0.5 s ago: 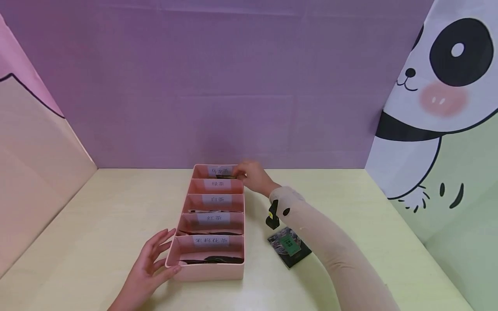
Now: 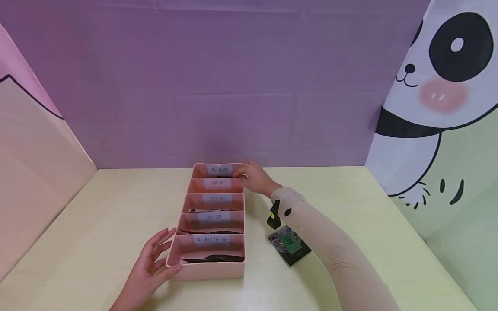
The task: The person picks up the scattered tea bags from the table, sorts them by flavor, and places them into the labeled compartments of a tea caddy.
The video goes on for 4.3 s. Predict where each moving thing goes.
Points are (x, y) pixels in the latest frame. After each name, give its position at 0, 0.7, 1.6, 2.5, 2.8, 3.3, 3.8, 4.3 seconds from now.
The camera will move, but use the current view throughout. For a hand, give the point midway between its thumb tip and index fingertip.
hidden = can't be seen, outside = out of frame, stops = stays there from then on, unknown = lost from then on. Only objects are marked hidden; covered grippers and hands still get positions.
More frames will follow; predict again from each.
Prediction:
dark tea bag with green label: (289, 244) (289, 244) (289, 244) (289, 245) (290, 239) (287, 211) (273, 177) (249, 161)
right hand: (230, 176) (256, 180) (280, 232) (283, 230) (286, 222) (288, 198) (278, 167) (255, 154)

